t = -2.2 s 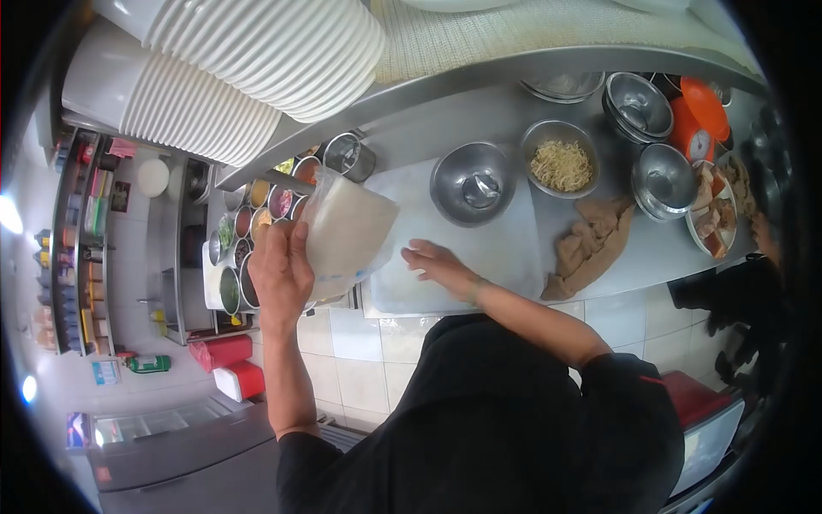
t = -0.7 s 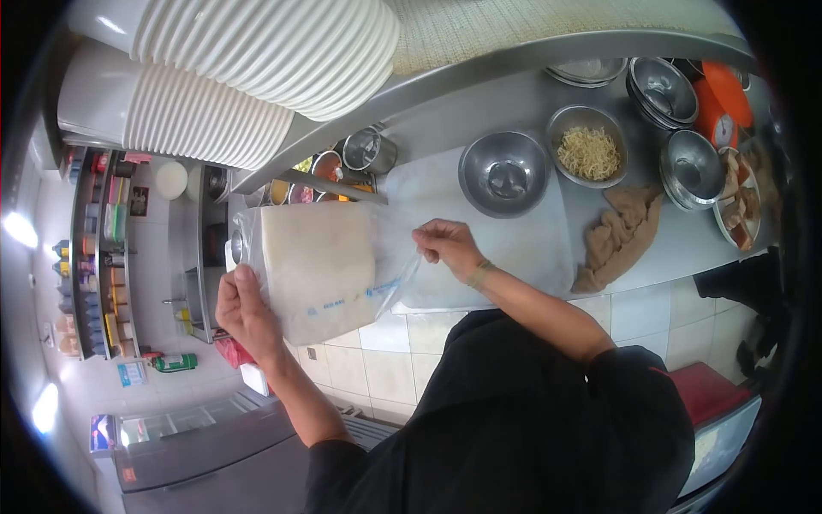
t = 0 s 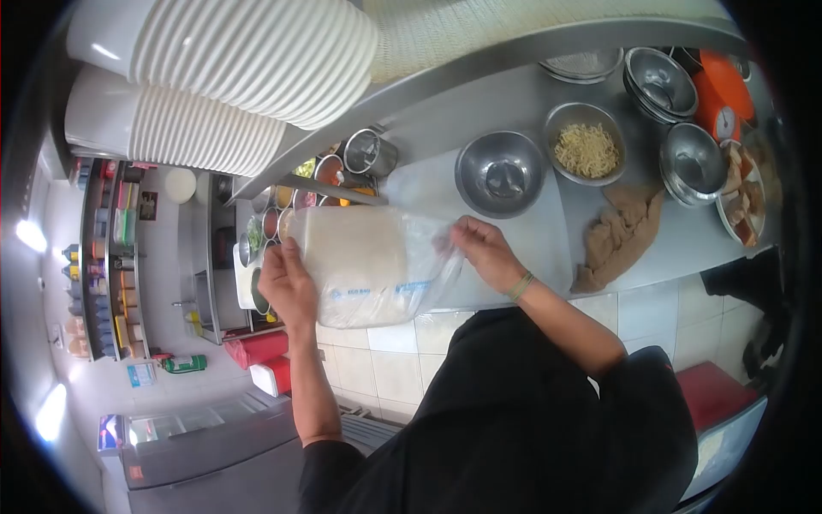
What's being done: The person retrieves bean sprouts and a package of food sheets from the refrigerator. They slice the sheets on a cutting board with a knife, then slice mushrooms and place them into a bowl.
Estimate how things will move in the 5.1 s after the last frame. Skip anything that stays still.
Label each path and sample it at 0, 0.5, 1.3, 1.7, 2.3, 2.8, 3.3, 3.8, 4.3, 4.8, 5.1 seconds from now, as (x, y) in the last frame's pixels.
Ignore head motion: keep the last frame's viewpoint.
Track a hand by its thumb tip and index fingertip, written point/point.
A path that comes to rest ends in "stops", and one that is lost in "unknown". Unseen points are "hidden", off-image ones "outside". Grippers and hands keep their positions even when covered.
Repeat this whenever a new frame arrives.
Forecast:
clear plastic bag: (365, 266) (364, 258) (366, 249) (373, 247) (355, 259) (354, 255) (365, 252) (325, 271) (276, 263) (337, 268) (337, 269)
stack of white food sheets: (353, 261) (353, 252) (375, 243) (378, 246) (364, 254) (367, 255) (390, 258) (382, 263) (413, 237) (449, 230) (434, 235)
left hand: (287, 241)/(295, 257) (263, 246)/(281, 261) (303, 215)/(310, 235) (312, 217)/(317, 242) (277, 232)/(288, 251) (286, 226)/(295, 246) (291, 226)/(299, 248) (245, 248)/(255, 265) (212, 267)/(219, 274) (332, 273)/(331, 271) (325, 276)/(327, 266)
right hand: (450, 236)/(447, 245) (485, 223)/(486, 243) (435, 251)/(419, 251) (433, 247)/(421, 240) (417, 251)/(410, 244) (431, 251)/(416, 245) (414, 246)/(401, 241) (404, 255)/(397, 248) (408, 230)/(415, 222) (446, 239)/(463, 227) (436, 255)/(443, 224)

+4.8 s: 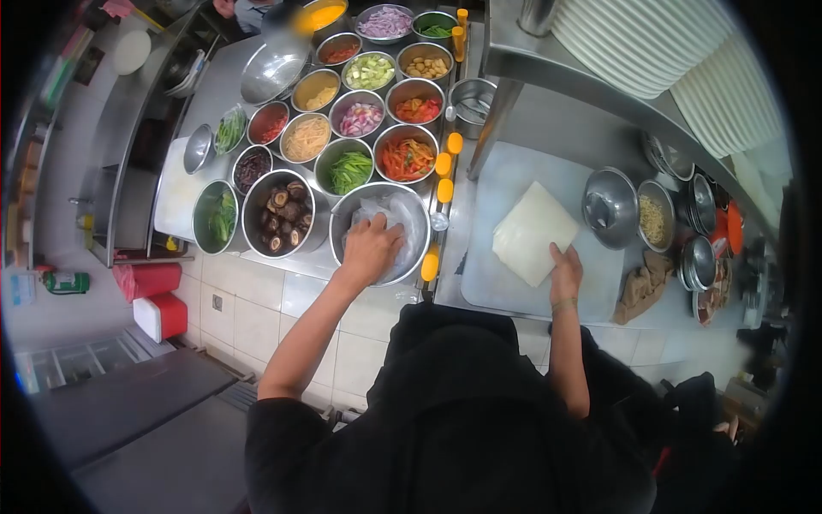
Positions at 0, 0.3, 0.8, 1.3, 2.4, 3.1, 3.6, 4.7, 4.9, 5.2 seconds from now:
stack of white food sheets: (534, 233) (535, 234) (529, 238) (538, 258) (528, 242) stops
yellow-handled knife: (432, 258) (432, 258) (432, 258) (442, 257) (465, 299) (503, 268) (506, 258) (519, 263) (522, 261) (536, 259)
left hand: (401, 235)/(396, 230) (400, 238)/(400, 223) (408, 225)/(395, 217) (448, 261)/(429, 260) (433, 370)/(409, 354) (504, 299)/(496, 320) (509, 289)/(497, 310) (526, 293)/(515, 315) (528, 292)/(513, 314) (543, 293)/(531, 318)
right hand: (552, 244)/(559, 238) (548, 260)/(573, 233) (516, 236)/(519, 210) (550, 258)/(568, 225) (547, 279)/(562, 247) (522, 148)/(522, 133) (491, 159)/(497, 138) (504, 163)/(508, 139) (507, 162)/(510, 137) (521, 154)/(523, 132)

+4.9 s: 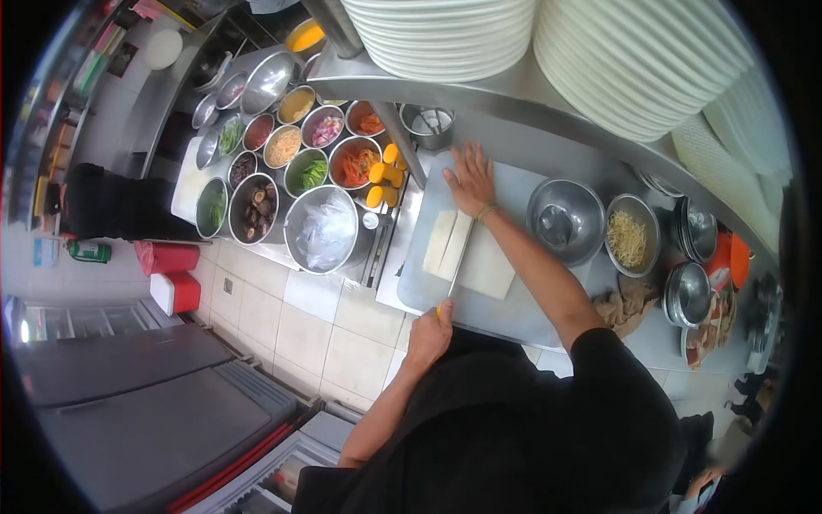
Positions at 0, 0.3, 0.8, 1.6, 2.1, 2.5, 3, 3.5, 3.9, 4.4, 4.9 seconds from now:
stack of white food sheets: (469, 254) (469, 254) (469, 254) (469, 254) (469, 254) (469, 254) (469, 254) (476, 251) (474, 250) (466, 246) (459, 232)
yellow-handled knife: (456, 270) (463, 267) (474, 274) (486, 278) (484, 274) (494, 285) (465, 294) (354, 312) (370, 252) stops
left hand: (448, 299)/(440, 321) (456, 302)/(452, 327) (466, 305)/(458, 326) (479, 312)/(472, 336) (479, 309)/(469, 333) (490, 320)/(483, 342) (457, 334)/(455, 362) (335, 351)/(337, 380) (348, 289)/(343, 281) (449, 252)/(417, 223) (449, 250)/(429, 237)
right hand: (446, 170)/(455, 147) (455, 162)/(466, 141) (466, 172)/(478, 151) (478, 180)/(488, 155) (479, 179)/(489, 155) (490, 185)/(501, 162) (477, 195)/(486, 164) (498, 266)/(527, 254) (500, 267)/(521, 261) (489, 259)/(504, 253) (458, 251)/(478, 241)

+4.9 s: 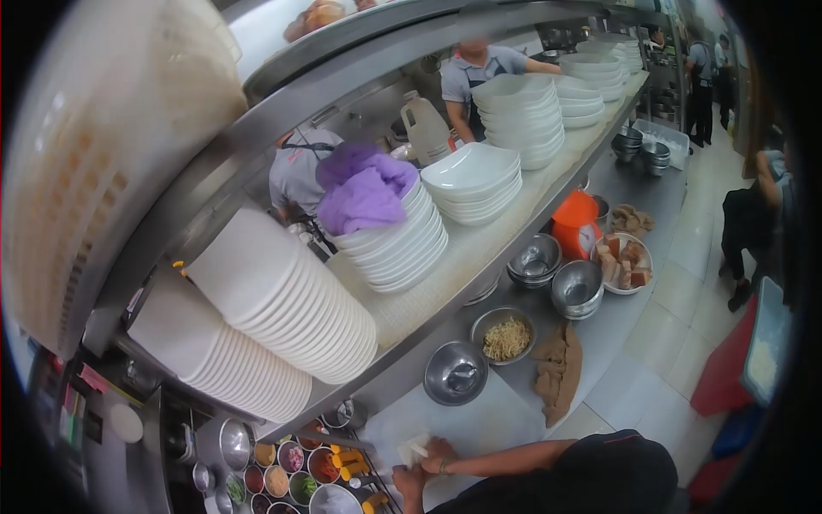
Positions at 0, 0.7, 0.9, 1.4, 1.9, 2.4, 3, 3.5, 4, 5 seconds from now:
stack of white food sheets: (415, 451) (432, 461) (437, 461) (437, 457) (446, 372) (432, 362) (406, 349) (388, 339) stops
steel mixing bowl: (456, 373) (456, 373) (456, 373) (456, 373) (456, 373) (436, 358) (388, 345) stops
left hand: (420, 465)/(404, 468) (444, 472)/(429, 463) (434, 462)/(432, 463) (433, 459)/(432, 460) (431, 383)/(428, 385) (416, 464)/(421, 463) (409, 513)/outside outside outside outside
right hand: (421, 460)/(429, 445) (430, 459)/(435, 452) (433, 458)/(441, 455) (434, 454)/(441, 453) (437, 371)/(446, 360) (443, 377)/(421, 371) (394, 456)/(385, 439) (443, 459)/(434, 460) outside outside

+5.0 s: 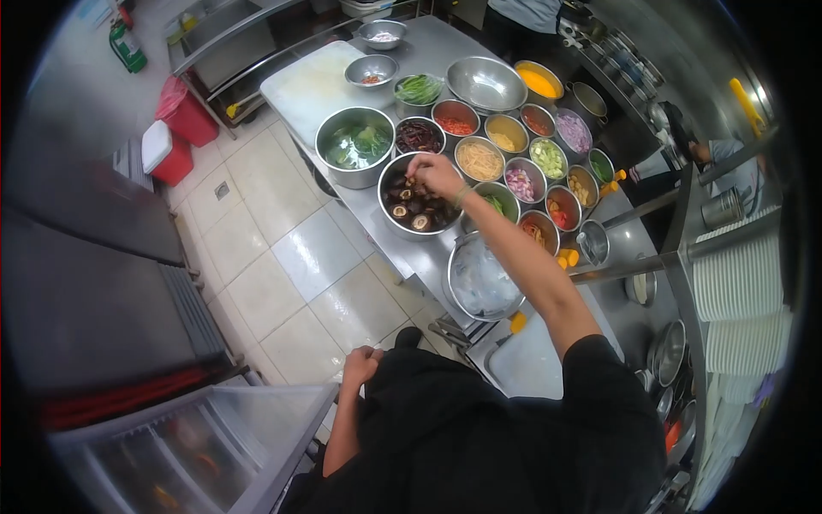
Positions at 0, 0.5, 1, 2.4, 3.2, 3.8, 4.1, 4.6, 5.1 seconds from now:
yellow-handled knife: (518, 321) (518, 321) (518, 321) (543, 350) (549, 358) (546, 358) (559, 353) stops
dark shiitake mushroom: hidden hidden (607, 337) (555, 382) stops
dark shiitake mushroom: hidden hidden (597, 326) (582, 378) stops
shiitake mushroom with pale stem: hidden hidden (600, 341) (580, 386) stops
left hand: (380, 351)/(375, 356) (397, 340)/(395, 346) (502, 353)/(495, 338) (537, 388)/(521, 376) (549, 383)/(524, 385) (547, 384)/(524, 386) (557, 379)/(534, 381) stops
right hand: (417, 179)/(410, 175) (410, 215)/(404, 205) (596, 331)/(602, 325) (546, 389)/(559, 382) (557, 383)/(561, 380) (557, 382)/(560, 380) unknown

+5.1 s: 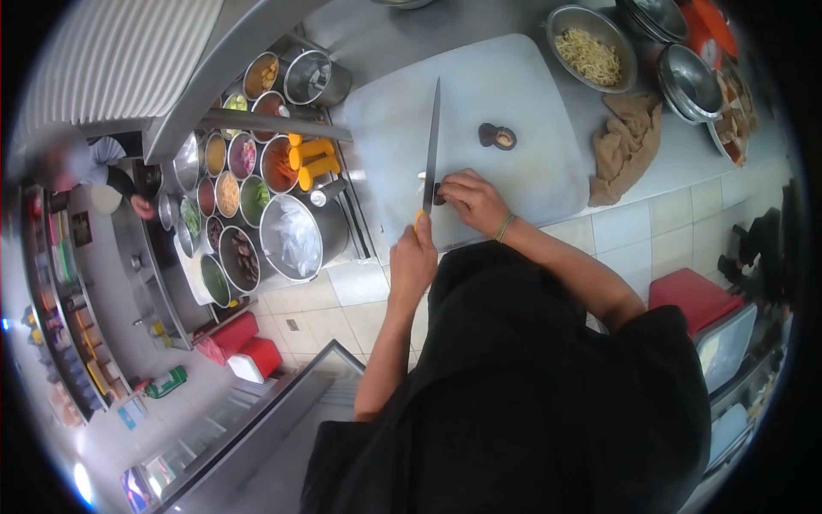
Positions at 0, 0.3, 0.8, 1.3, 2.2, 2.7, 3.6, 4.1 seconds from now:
yellow-handled knife: (430, 167) (435, 151) (437, 148) (440, 147) (443, 146) (458, 174) (438, 164) (441, 159)
dark shiitake mushroom: (439, 194) (439, 195) (441, 193) (443, 191) (435, 185) (423, 186) stops
dark shiitake mushroom: (487, 134) (487, 134) (487, 134) (487, 134) (487, 134) (487, 133) (451, 192) (451, 192)
left hand: (424, 216)/(424, 238) (431, 205)/(430, 223) (433, 199)/(431, 219) (436, 202)/(434, 221) (438, 198)/(437, 215) (447, 225)/(446, 245) (431, 216)/(431, 237) (435, 211)/(434, 233)
right hand: (453, 196)/(446, 190) (451, 197)/(446, 190) (452, 198)/(450, 193) (457, 197)/(451, 193) (458, 198)/(454, 190) (491, 145)/(481, 120) (462, 195)/(457, 188) (462, 195)/(457, 187)

